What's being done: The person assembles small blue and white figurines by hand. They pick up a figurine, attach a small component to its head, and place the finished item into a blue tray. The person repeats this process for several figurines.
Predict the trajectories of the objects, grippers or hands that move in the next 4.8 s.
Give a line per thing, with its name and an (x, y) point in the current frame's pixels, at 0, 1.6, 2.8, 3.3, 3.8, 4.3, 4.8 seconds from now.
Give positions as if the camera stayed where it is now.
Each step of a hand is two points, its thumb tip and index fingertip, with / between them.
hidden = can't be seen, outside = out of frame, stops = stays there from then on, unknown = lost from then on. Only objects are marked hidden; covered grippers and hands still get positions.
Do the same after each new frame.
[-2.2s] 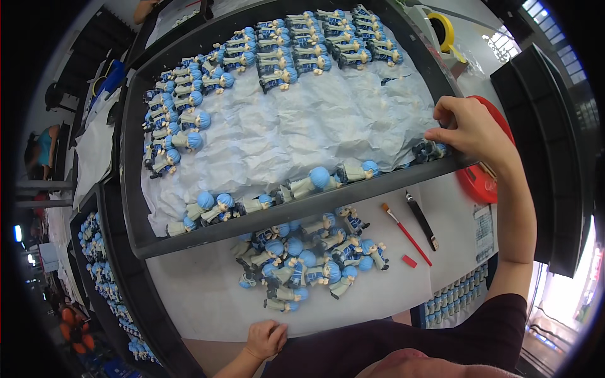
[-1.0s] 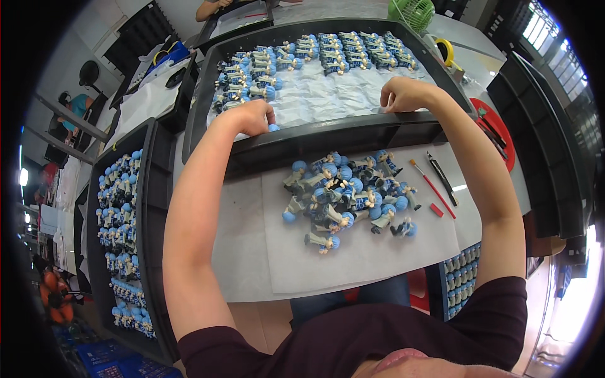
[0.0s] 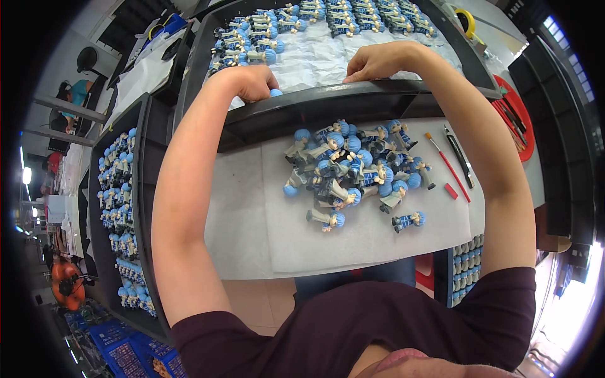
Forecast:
blue-haired figurine: (408, 221) (408, 221) (408, 221) (408, 221) (408, 221) (369, 268) (356, 262)
bunch of blue-haired figurines: (274, 94) (328, 79) (400, 163) (396, 166) stops
white paper tray liner: (323, 59) (335, 53) (348, 69) (368, 54) (379, 63) hidden hidden
left hand: (267, 105)/(272, 100) (336, 86)/(318, 86) (396, 180)/(399, 157) (360, 57)/(332, 48) (350, 67)/(326, 59) (360, 264)/(371, 252) (343, 269)/(351, 251)
right hand: (350, 83)/(352, 80) (378, 73)/(380, 69) (440, 206)/(443, 182) (457, 222)/(460, 208) (440, 226)/(442, 214) (383, 272)/(376, 270) (373, 284)/(362, 277)

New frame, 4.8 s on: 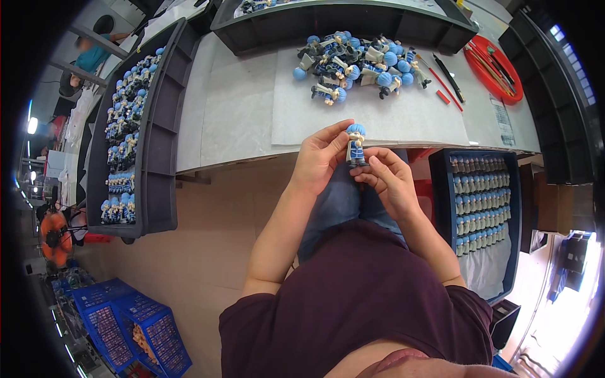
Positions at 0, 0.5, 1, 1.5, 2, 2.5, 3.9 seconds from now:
blue-haired figurine: (356, 145) (363, 143) (360, 136) (364, 135) (365, 136) (367, 140) (371, 140)
left hand: (344, 134)/(351, 121) (349, 125)/(355, 117) (346, 120)/(352, 111) (348, 127)/(351, 106) (349, 127)/(354, 106) (353, 123)/(360, 113) (361, 129)/(365, 118)
right hand: (375, 155)/(363, 152) (380, 147)/(369, 144) (374, 146)/(376, 134) (368, 153)/(388, 128) (371, 152)/(388, 129) (391, 138)/(378, 136) (385, 150)/(393, 135)

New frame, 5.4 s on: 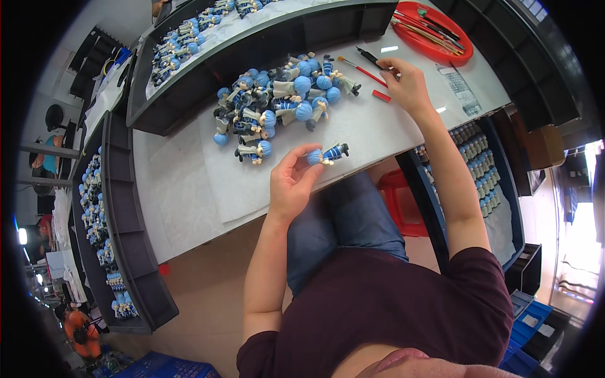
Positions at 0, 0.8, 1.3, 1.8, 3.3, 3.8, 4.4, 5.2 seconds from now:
black craft knife: (375, 60) (358, 148) (349, 151) stops
right hand: (384, 72)/(379, 62) (367, 148)/(367, 140) (345, 158)/(362, 154) (343, 156)/(361, 153) (343, 156)/(360, 152) stops

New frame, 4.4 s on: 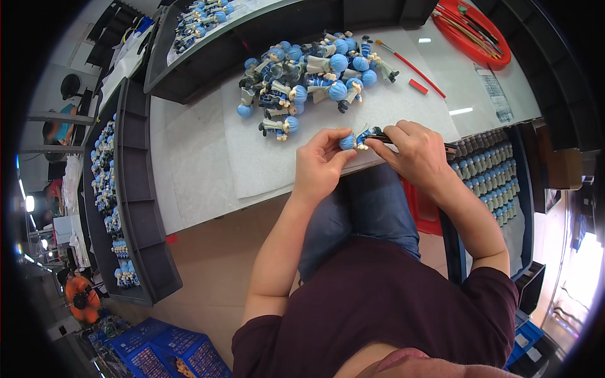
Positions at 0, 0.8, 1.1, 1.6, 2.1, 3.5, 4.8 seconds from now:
blue-haired figurine: hidden hidden (358, 141) (358, 142) (359, 142) (364, 155) (517, 204)
black craft knife: (382, 137) (382, 136) (382, 136) (382, 136) (420, 97) (426, 60) (426, 60)
right hand: (374, 142)/(393, 140) (375, 141)/(392, 137) (375, 142)/(392, 137) (373, 142)/(394, 139) (399, 94)/(407, 88) (375, 165)/(366, 151) (520, 207)/(524, 200)

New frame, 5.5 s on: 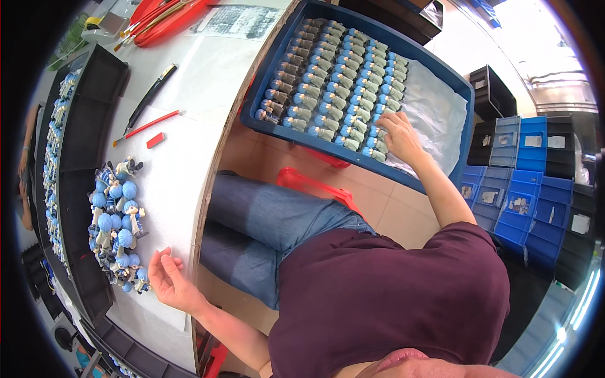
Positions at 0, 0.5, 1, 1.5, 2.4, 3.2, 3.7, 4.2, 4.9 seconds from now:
left hand: (163, 257)/(158, 250) (164, 258)/(159, 251) (165, 256)/(159, 249) (175, 247)/(169, 242) (153, 268)/(151, 251) stops
right hand: (389, 132)/(379, 124) (394, 106)/(390, 105) (398, 77)/(398, 73) (338, 55)/(333, 44) (185, 254)/(170, 271) (185, 272)/(167, 255) (185, 271)/(168, 251) (185, 268)/(170, 249) (186, 266)/(170, 250)

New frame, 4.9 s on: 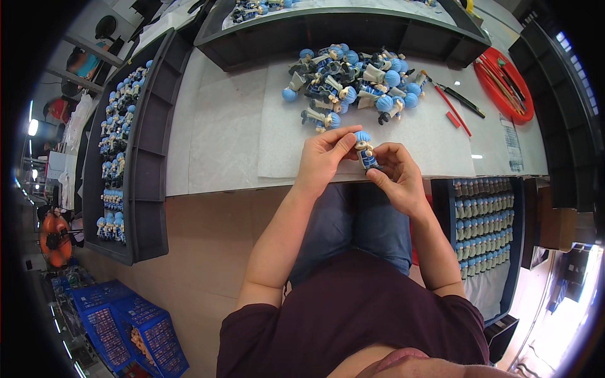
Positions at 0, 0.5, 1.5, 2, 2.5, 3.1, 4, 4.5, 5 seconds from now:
left hand: (352, 136)/(360, 127) (354, 136)/(361, 126) (349, 134)/(357, 124) (352, 134)/(359, 127) (353, 133)/(361, 127) (364, 144)/(367, 134) (361, 147)/(369, 134) (360, 148)/(369, 134) (357, 159)/(362, 129)
right hand: (369, 172)/(375, 151) (370, 171)/(380, 148) (386, 151)/(376, 149) (388, 149)/(375, 151) (386, 150)/(374, 153) (379, 154)/(376, 150) (379, 172)/(374, 160) (381, 171)/(383, 156) (394, 168)/(397, 149)

